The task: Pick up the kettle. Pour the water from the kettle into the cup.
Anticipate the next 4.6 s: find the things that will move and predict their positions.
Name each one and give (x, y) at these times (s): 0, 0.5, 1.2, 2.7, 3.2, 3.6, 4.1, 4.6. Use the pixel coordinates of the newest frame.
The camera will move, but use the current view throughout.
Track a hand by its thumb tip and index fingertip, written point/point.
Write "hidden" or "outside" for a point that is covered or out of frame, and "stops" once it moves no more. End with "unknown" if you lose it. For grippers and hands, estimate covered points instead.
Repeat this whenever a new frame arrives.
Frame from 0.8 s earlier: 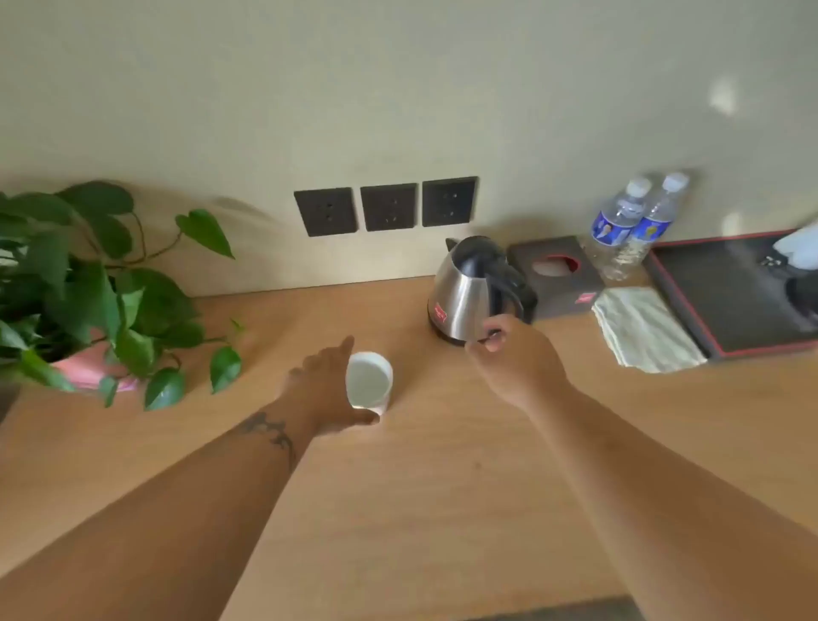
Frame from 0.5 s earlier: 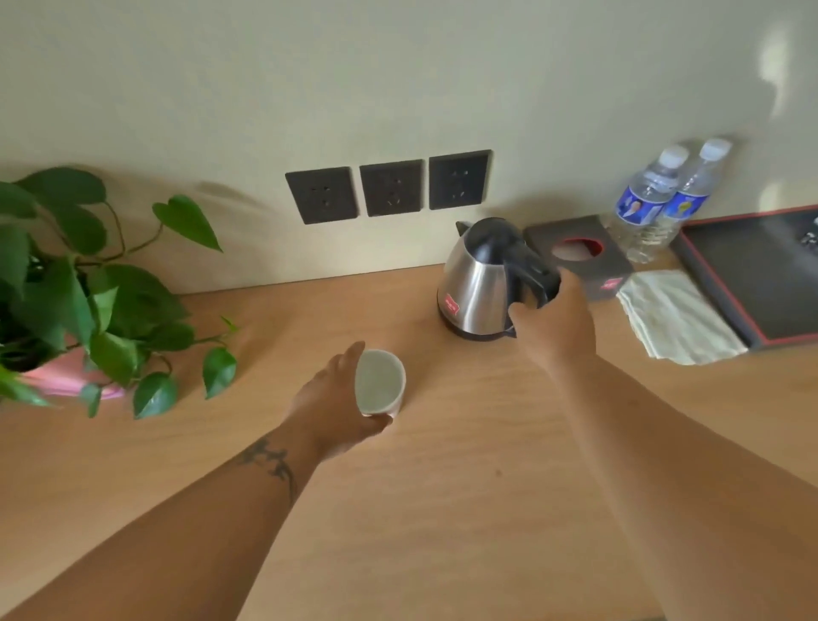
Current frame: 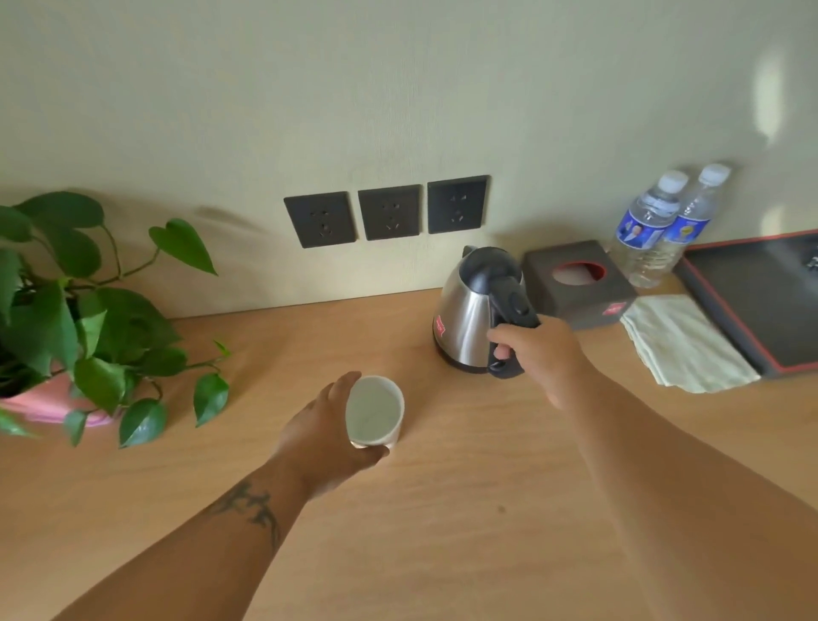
stainless steel kettle with black handle: (481, 311) (474, 315) (464, 412) (467, 457) (465, 456) (469, 452) stops
left hand: (388, 446)/(354, 367) (391, 447)/(349, 364) (378, 453)/(352, 383) stops
right hand: (497, 338)/(503, 352) (494, 347)/(499, 342) (537, 425)/(547, 436) (515, 445)/(522, 459) (508, 437)/(508, 457) (506, 433)/(523, 423) (506, 430)/(532, 427) (498, 429)/(526, 426)

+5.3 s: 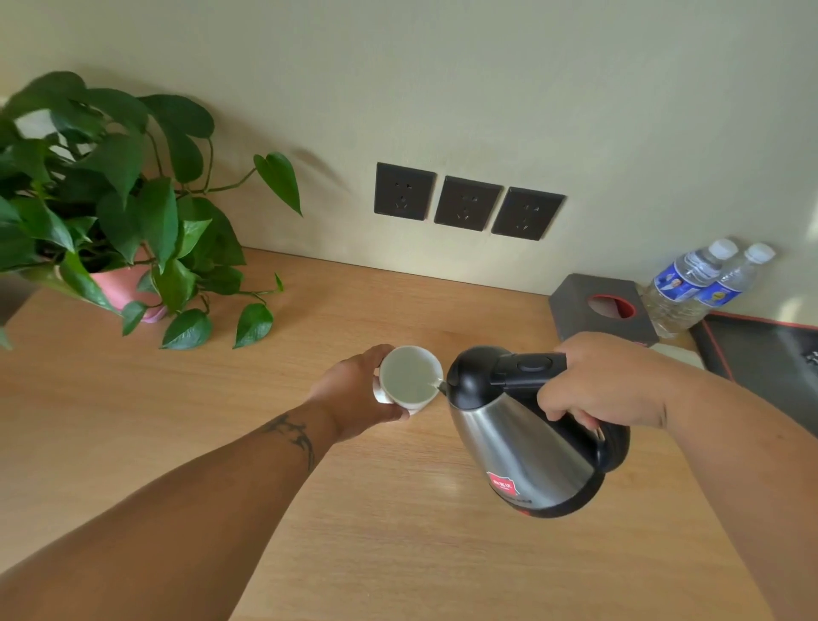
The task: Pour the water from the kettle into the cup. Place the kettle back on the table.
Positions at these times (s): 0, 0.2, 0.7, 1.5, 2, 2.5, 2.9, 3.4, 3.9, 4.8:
stainless steel kettle with black handle: (524, 431) (524, 431) (522, 436) (517, 435) (500, 430) (510, 403) (519, 364) (529, 331) (521, 325) (518, 317)
left hand: (408, 414)/(401, 352) (408, 415)/(399, 352) (406, 414)/(400, 354) (407, 416)/(399, 352) (406, 415)/(399, 351) (406, 418)/(396, 352) (411, 417)/(387, 341) stops
right hand: (547, 410)/(569, 415) (546, 411)/(572, 416) (549, 415)/(584, 423) (547, 417)/(580, 425) (556, 441)/(577, 442) (571, 445)/(593, 446) (554, 415)/(569, 415) (536, 367)/(540, 371) (528, 356)/(530, 362) (531, 344)/(532, 344)

